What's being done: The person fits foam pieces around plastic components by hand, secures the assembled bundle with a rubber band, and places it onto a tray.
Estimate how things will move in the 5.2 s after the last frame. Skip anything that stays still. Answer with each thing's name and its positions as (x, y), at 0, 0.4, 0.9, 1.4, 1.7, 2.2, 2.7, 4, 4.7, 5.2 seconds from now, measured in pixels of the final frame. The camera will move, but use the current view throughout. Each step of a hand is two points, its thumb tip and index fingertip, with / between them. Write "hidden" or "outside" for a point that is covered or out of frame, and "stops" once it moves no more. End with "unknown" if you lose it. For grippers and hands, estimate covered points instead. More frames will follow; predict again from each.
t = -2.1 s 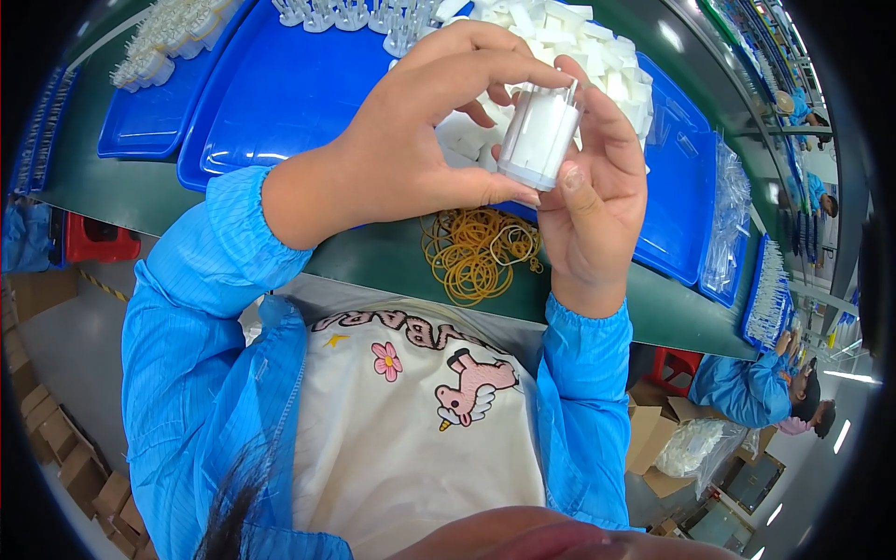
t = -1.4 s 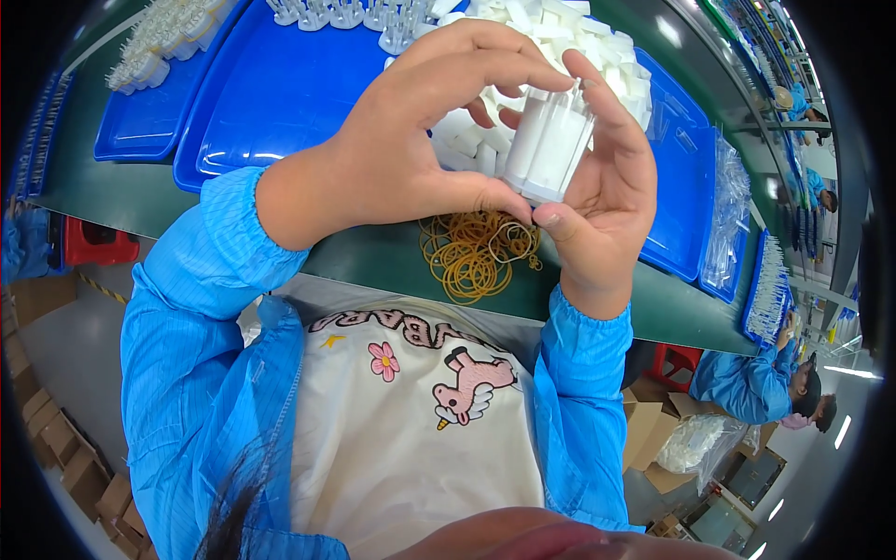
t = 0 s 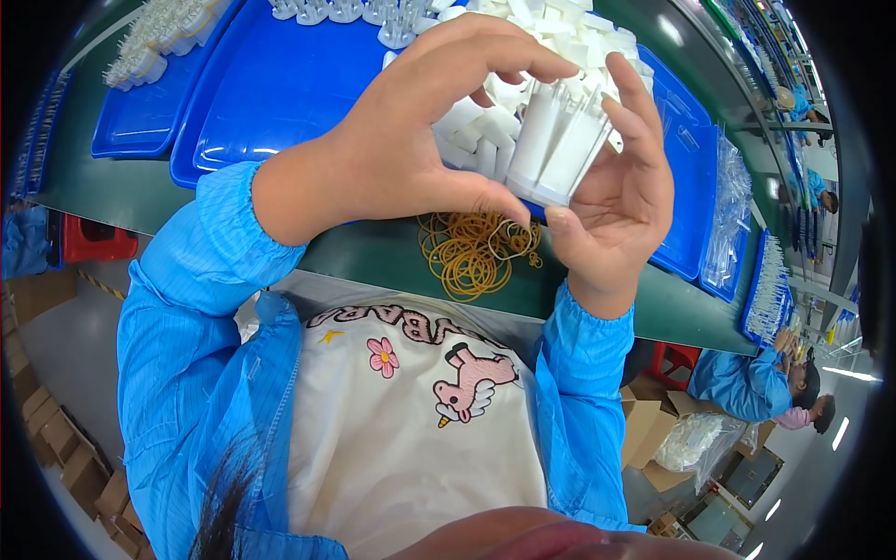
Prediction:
white foam bundle on clear plastic holder: (557, 144) (564, 142) (548, 151) (539, 160) (556, 153) (553, 143) (552, 149) (514, 93) (478, 327) (469, 304)
pale rubber band: (515, 238) (515, 238) (515, 238) (515, 238) (515, 238) (515, 238) (515, 238) (512, 233) (574, 304) (472, 348)
left hand: (516, 201)/(566, 91) (509, 182)/(565, 85) (504, 186)/(562, 105) (496, 190)/(550, 116) (515, 200)/(565, 94) (510, 199)/(559, 91) (517, 187)/(565, 84) (536, 133)/(553, 50) (471, 404)/(505, 347) (473, 369)/(485, 318)
right hand: (543, 204)/(603, 96) (574, 207)/(633, 87) (529, 203)/(581, 96) (520, 208)/(573, 115) (527, 207)/(595, 108) (534, 205)/(601, 91) (547, 214)/(604, 90) (520, 259)/(528, 249) (636, 263)/(617, 279) (516, 406)/(512, 412)

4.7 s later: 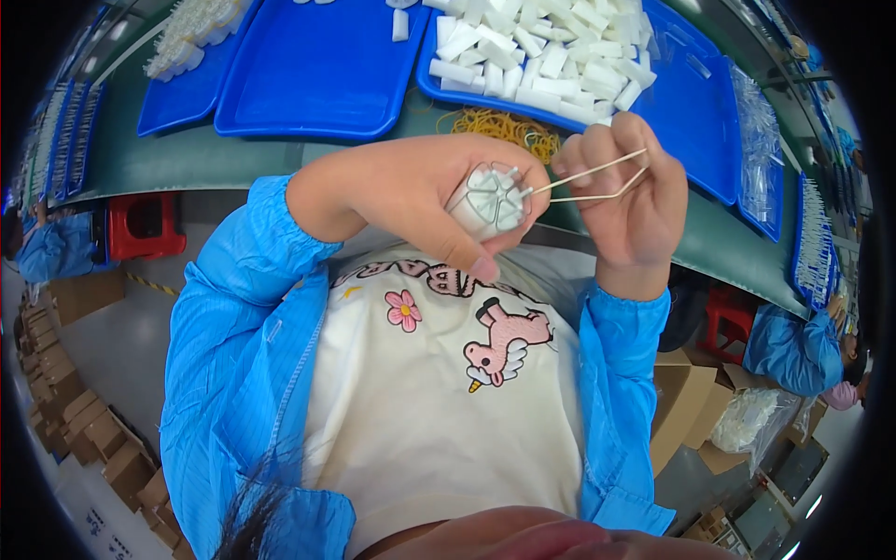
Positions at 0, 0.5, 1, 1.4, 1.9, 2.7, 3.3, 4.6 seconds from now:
white foam bundle on clear plastic holder: (490, 202) (489, 209) (479, 193) (481, 191) (462, 183) (439, 183) (444, 182) (431, 169)
pale rubber band: (588, 179) (496, 248) (513, 189) (518, 169) (496, 157) (484, 155) (478, 164) (465, 150)
left hand: (490, 286)/(524, 229) (497, 265)/(506, 216) (472, 196)/(513, 117) (479, 234)/(510, 135) (479, 228)/(483, 138) (478, 228)/(488, 139) (478, 217)/(493, 148) (475, 210)/(468, 116)
right hand: (644, 139)/(630, 158) (550, 315)/(546, 323) (493, 218)/(499, 143) (525, 184)/(535, 130) (516, 175)/(534, 115) (498, 167)/(508, 112) (499, 165)/(507, 114) (500, 158)/(505, 93)

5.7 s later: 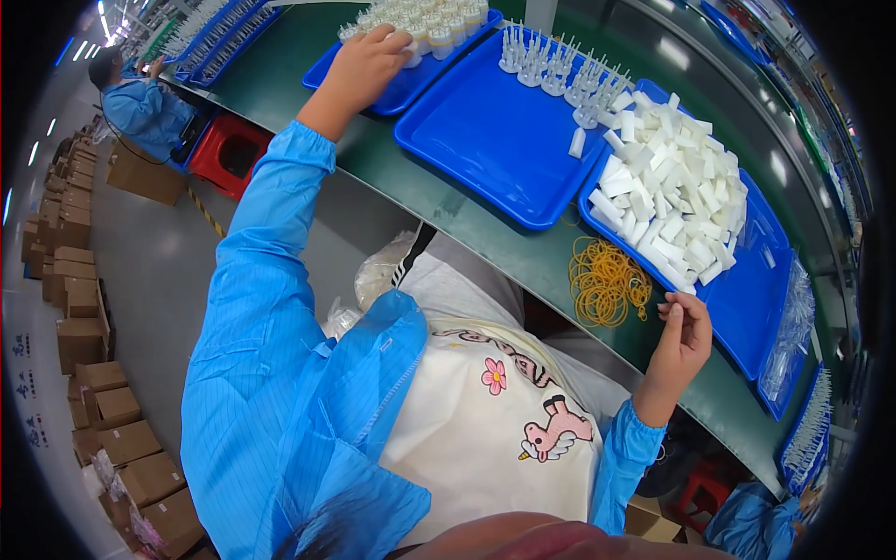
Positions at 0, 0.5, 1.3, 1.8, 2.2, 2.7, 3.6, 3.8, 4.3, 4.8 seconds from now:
white foam bundle on clear plastic holder: (396, 46) (385, 45) (388, 47) (389, 47) (404, 45) (667, 257) (681, 258) (680, 260) (677, 260) (673, 263)
left hand: (394, 66)/(410, 53) (516, 129)/(520, 108) (455, 55)/(435, 47) (399, 53)/(392, 46) (409, 53)/(408, 49) (621, 268)/(642, 250) (644, 282)/(653, 257) (643, 282)/(653, 259) stops
right hand: (676, 306)/(677, 296) (677, 303)/(676, 294) (669, 234)/(669, 222) (667, 239)/(666, 224) (674, 239)/(674, 223) (617, 271)/(640, 215) (631, 267)/(655, 225) (630, 267)/(652, 225) (629, 267)/(650, 228) (622, 271)/(644, 231)

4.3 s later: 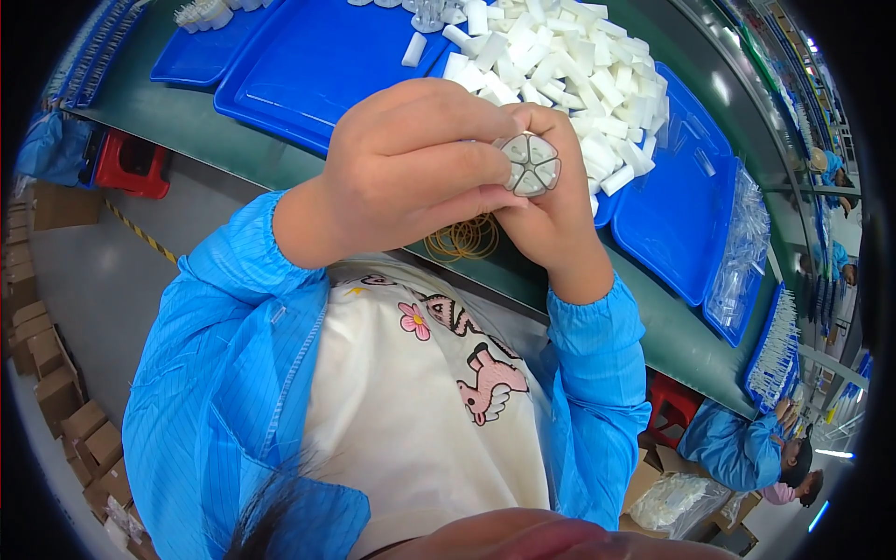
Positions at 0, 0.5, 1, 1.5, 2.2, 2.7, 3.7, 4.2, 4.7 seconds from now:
white foam bundle on clear plastic holder: (529, 164) (527, 168) (520, 168) (210, 9) (211, 19) (213, 15) hidden hidden hidden
clear plastic pronged holder: hidden hidden hidden hidden hidden hidden hidden outside (500, 4)
left hand: (499, 203)/(492, 169) (500, 206)/(488, 173) (494, 200)/(482, 175) outside/(226, 1) (237, 9)/(211, 6) (242, 11)/outside outside outside (512, 26)/outside
right hand: (480, 182)/(502, 128) (473, 188)/(494, 134) (471, 191)/(487, 133) (497, 171)/(529, 83) (500, 160)/(520, 94) (498, 164)/(500, 115) (466, 138)/(463, 114) (492, 112)/(490, 86) (626, 96)/(627, 81)

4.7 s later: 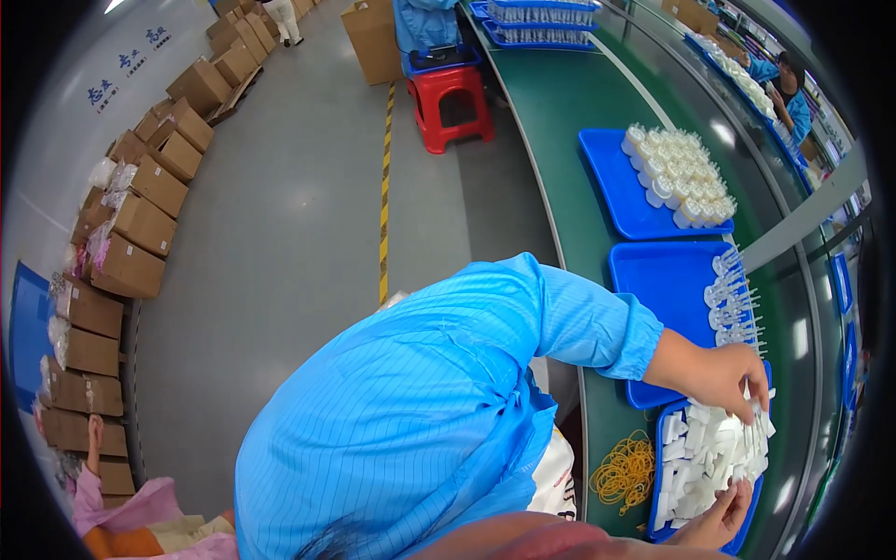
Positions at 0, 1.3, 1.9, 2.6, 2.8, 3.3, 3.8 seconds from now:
clear plastic pronged holder: (750, 406) (722, 446) (737, 429) (723, 446) (715, 454) (709, 459) (733, 429)
white foam piece: (734, 484) (721, 457) (730, 442) (713, 458) (706, 465) (700, 470) (727, 444)
white foam piece: hidden hidden (699, 479) (720, 490) (715, 488) (707, 481) (737, 438)
left hand: (742, 423)/(756, 408) (710, 447)/(724, 438) (727, 429)/(740, 421) (705, 441)/(728, 435) (698, 446)/(721, 443) (692, 452)/(713, 449) (724, 430)/(739, 422)
right hand: (732, 487)/(740, 479) (710, 490)/(731, 486) (690, 483)/(704, 480) (727, 498)/(729, 488) (726, 497)/(719, 489) (718, 490)/(710, 487) (690, 496)/(701, 490)

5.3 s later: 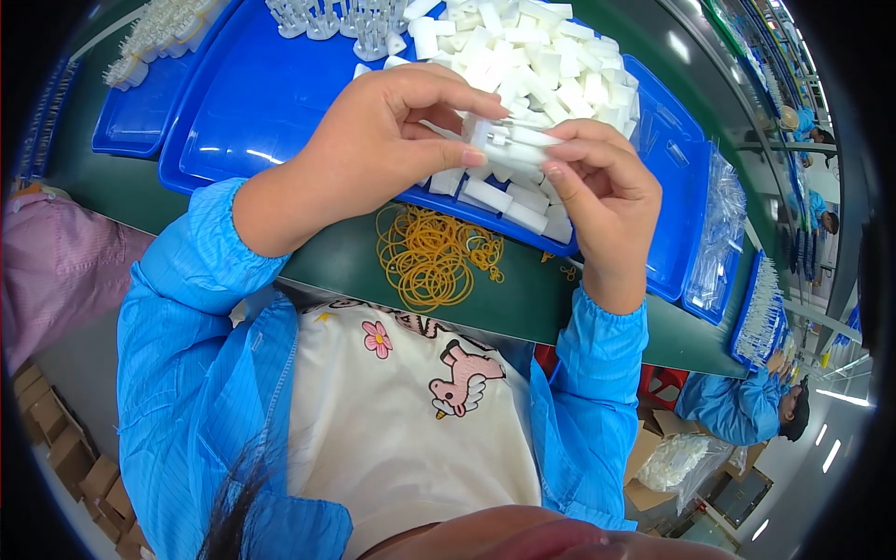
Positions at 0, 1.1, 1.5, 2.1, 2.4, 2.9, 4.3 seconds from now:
clear plastic pronged holder: (497, 140) (489, 91) (489, 94) (497, 98) (488, 101) (492, 121) (483, 87)
white foam piece: hidden (558, 141) (574, 121) (583, 129) (565, 126) (552, 129) hidden
left hand: (463, 159)/(498, 119) (475, 85)/(482, 68) (482, 88)/(488, 72) (496, 103)/(502, 77) (453, 110)/(469, 73) (463, 137)/(480, 88) (457, 99)/(477, 59)
right hand: (547, 173)/(553, 148) (555, 161)/(556, 137) (581, 145)/(580, 128) (599, 153)/(604, 139) (576, 144)/(585, 130) (557, 161)/(571, 136) (583, 151)/(590, 134)

